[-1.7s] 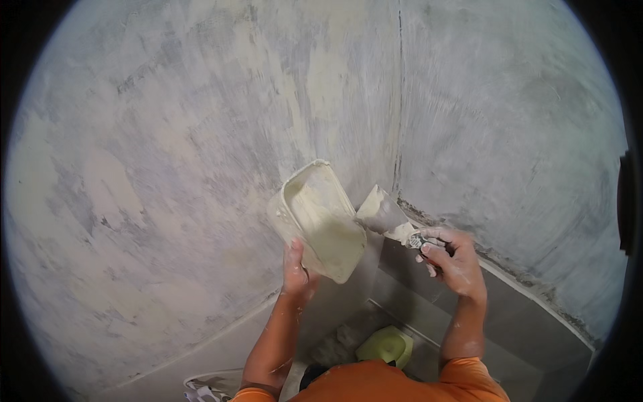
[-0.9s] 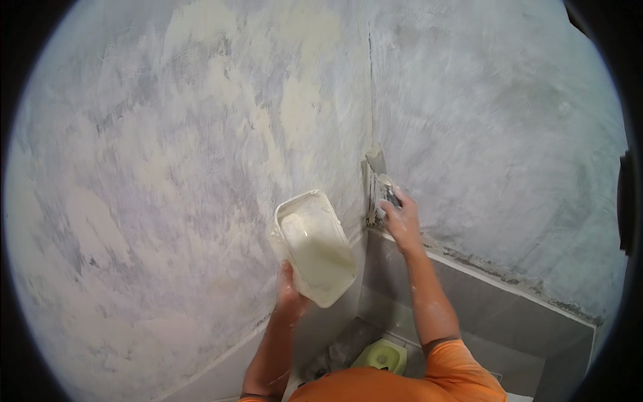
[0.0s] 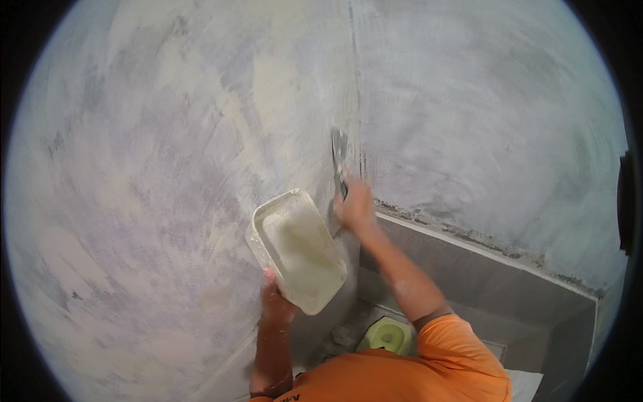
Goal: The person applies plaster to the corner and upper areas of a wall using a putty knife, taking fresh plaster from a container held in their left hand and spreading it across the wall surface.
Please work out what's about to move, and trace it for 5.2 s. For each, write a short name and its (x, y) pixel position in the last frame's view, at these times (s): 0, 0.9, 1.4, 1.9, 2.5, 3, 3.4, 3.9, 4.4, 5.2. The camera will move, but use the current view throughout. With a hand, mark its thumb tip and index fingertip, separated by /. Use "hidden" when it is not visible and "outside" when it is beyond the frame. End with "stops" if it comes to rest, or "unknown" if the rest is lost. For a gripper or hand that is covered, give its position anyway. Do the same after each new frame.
white plastic plaster tub: (297, 250) (318, 247) (308, 257) (326, 241) (306, 209) (302, 203) (322, 213) (349, 255) (350, 246) (342, 217)
putty knife with black and red handle: (340, 169) (370, 213) (363, 175) (379, 211) (315, 190) (330, 224) (343, 220) (357, 247) (384, 244) (374, 203)
left hand: (262, 263)/(287, 249) (288, 255)/(308, 245) (278, 264)/(296, 255) (287, 245)/(316, 236) (261, 218)/(301, 207) (256, 213)/(299, 203) (284, 218)/(314, 208) (320, 249)/(342, 250) (323, 245)/(342, 240) (304, 216)/(332, 210)
right hand: (341, 192)/(345, 170) (381, 221)/(378, 204) (371, 194)/(371, 175) (389, 232)/(386, 226) (363, 212)/(350, 187) (366, 226)/(376, 218) (383, 222)/(395, 215) (390, 255)/(385, 245) (413, 260)/(415, 246) (399, 219)/(395, 224)

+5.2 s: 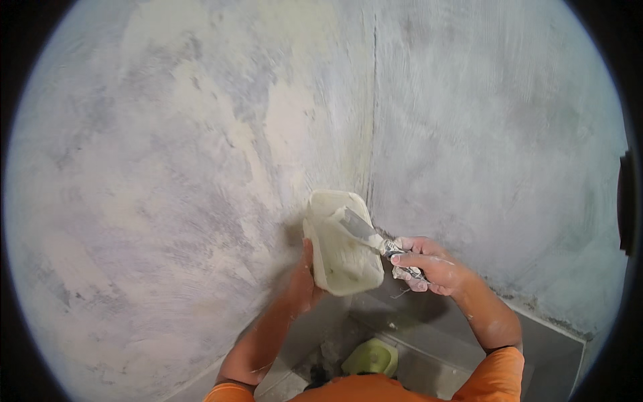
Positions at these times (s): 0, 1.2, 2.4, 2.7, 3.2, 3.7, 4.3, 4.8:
white plastic plaster tub: (342, 244) (311, 219) (319, 162) (314, 119) (300, 150) (302, 182) (322, 161) (328, 166)
putty knife with black and red handle: (374, 239) (364, 222) (380, 81) (375, 12) (365, 98) (359, 118) (367, 65) (396, 74)
left hand: (306, 239)/(333, 235) (289, 255)/(314, 228) (290, 187)/(325, 170) (273, 146)/(316, 130) (258, 180)/(299, 160) (265, 210)/(302, 194) (295, 180)/(324, 176) (295, 180)/(329, 180)
right hand: (395, 259)/(390, 262) (417, 230)/(416, 211) (418, 113)/(397, 114) (389, 36)/(388, 19) (371, 121)/(377, 97) (362, 143)/(368, 121) (378, 92)/(380, 67) (413, 89)/(423, 102)

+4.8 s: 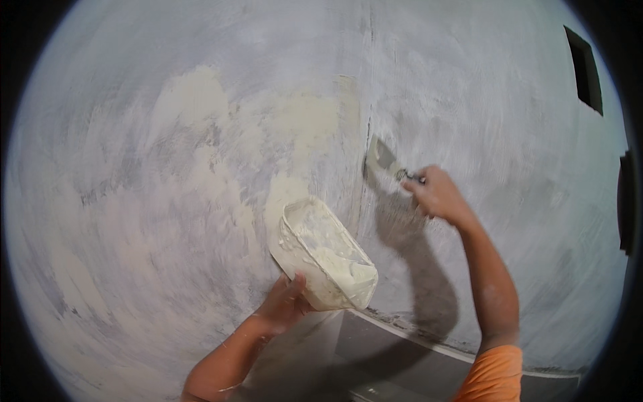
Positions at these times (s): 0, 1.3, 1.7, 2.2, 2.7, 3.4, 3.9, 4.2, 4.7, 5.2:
white plastic plaster tub: (323, 254) (303, 260) (303, 257) (301, 270) (287, 288) (290, 256) (291, 266) (290, 272) (300, 264) (290, 276)
putty knife with black and red handle: (393, 168) (368, 227) (377, 119) (382, 220) (359, 156) (371, 119) (374, 175) (342, 220) (380, 185) (359, 248)
left hand: (293, 268)/(321, 265) (270, 278)/(291, 264) (266, 272)/(290, 261) (269, 286)/(289, 275) (255, 298)/(272, 287) (254, 263)/(286, 257) (259, 268)/(285, 267) (257, 275)/(283, 273) (257, 261)/(296, 263) (244, 272)/(282, 274)
right hand: (406, 184)/(413, 195) (379, 252)/(380, 241) (393, 149)/(398, 139) (406, 233)/(404, 226) (377, 180)/(376, 181) (394, 151)/(391, 151) (397, 195)/(396, 197) (358, 244)/(356, 245) (391, 203)/(400, 205) (365, 262)/(362, 260)

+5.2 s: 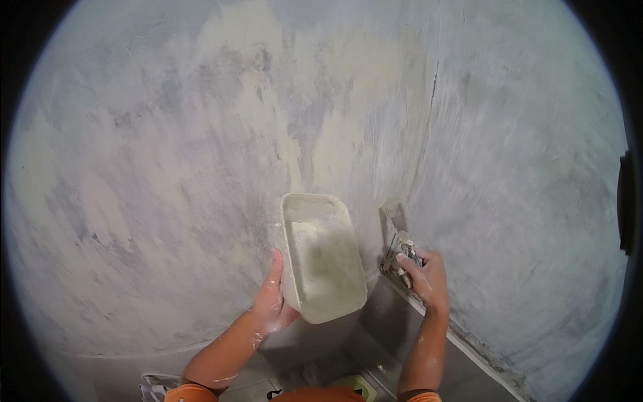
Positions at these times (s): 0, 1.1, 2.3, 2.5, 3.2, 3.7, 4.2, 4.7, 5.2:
white plastic plaster tub: (321, 257) (278, 277) (248, 290) (241, 297) (260, 313) (266, 304) (278, 295) (288, 297) (274, 198)
putty knife with black and red handle: (402, 239) (337, 300) (329, 319) (331, 329) (315, 316) (321, 307) (322, 304) (311, 290) (382, 123)
left hand: (273, 248)/(315, 251) (240, 273)/(270, 266) (238, 315)/(234, 289) (232, 316)/(226, 288) (239, 304)/(240, 276) (256, 325)/(258, 301) (271, 326)/(269, 295) (268, 316)/(275, 298) (227, 212)/(283, 206)
right hand: (404, 256)/(402, 252) (350, 313)/(344, 312) (345, 349)/(351, 326) (350, 357)/(356, 334) (330, 344)/(335, 331) (334, 332)/(340, 317) (336, 328)/(341, 310) (324, 311)/(327, 295) (396, 155)/(382, 144)

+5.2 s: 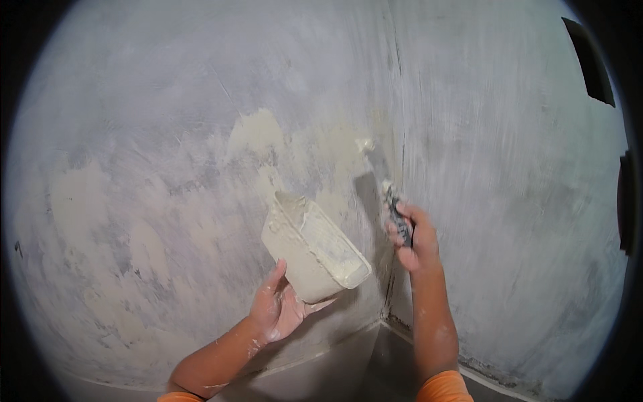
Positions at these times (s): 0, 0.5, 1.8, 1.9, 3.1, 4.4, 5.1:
white plastic plaster tub: (313, 247) (299, 217) (301, 228) (300, 228) (317, 221) (323, 220) (338, 213)
putty knife with black and red handle: (386, 185) (365, 122) (378, 115) (373, 112) (384, 174) (410, 113) (438, 122)
left hand: (280, 256)/(317, 256) (266, 223)/(305, 226) (270, 234)/(303, 239) (269, 235)/(302, 240) (276, 220)/(320, 228) (280, 215)/(325, 226) (291, 210)/(342, 218)
right hand: (399, 206)/(388, 200) (359, 153)/(369, 132) (386, 128)/(390, 114) (379, 130)/(385, 113) (391, 208)/(395, 182) (423, 148)/(426, 126) (451, 149)/(448, 128)

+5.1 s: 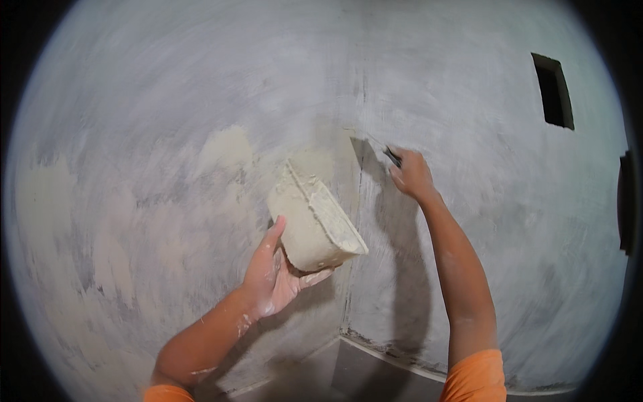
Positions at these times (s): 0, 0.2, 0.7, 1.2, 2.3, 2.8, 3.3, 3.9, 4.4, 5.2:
white plastic plaster tub: (314, 218) (305, 225) (302, 229) (293, 229) (300, 241) (299, 243) (301, 237) (288, 253) (290, 245) (292, 227)
putty knife with black and red handle: (381, 147) (354, 135) (366, 167) (337, 204) (344, 182) (332, 171) (347, 208) (343, 197) (347, 162) (351, 173)
left hand: (278, 216)/(314, 226) (266, 221)/(301, 232) (269, 223)/(302, 235) (265, 228)/(300, 234) (265, 238)/(297, 251) (265, 239)/(292, 253) (271, 233)/(301, 247) (258, 246)/(285, 261) (259, 238)/(284, 254) (263, 225)/(287, 238)
right hand: (392, 167)/(389, 151) (372, 159)/(366, 145) (390, 183)/(377, 169) (352, 228)/(353, 204) (371, 199)/(359, 182) (334, 200)/(341, 180) (360, 218)/(356, 205) (367, 216)/(356, 204) (365, 178)/(356, 166) (362, 185)/(357, 178)

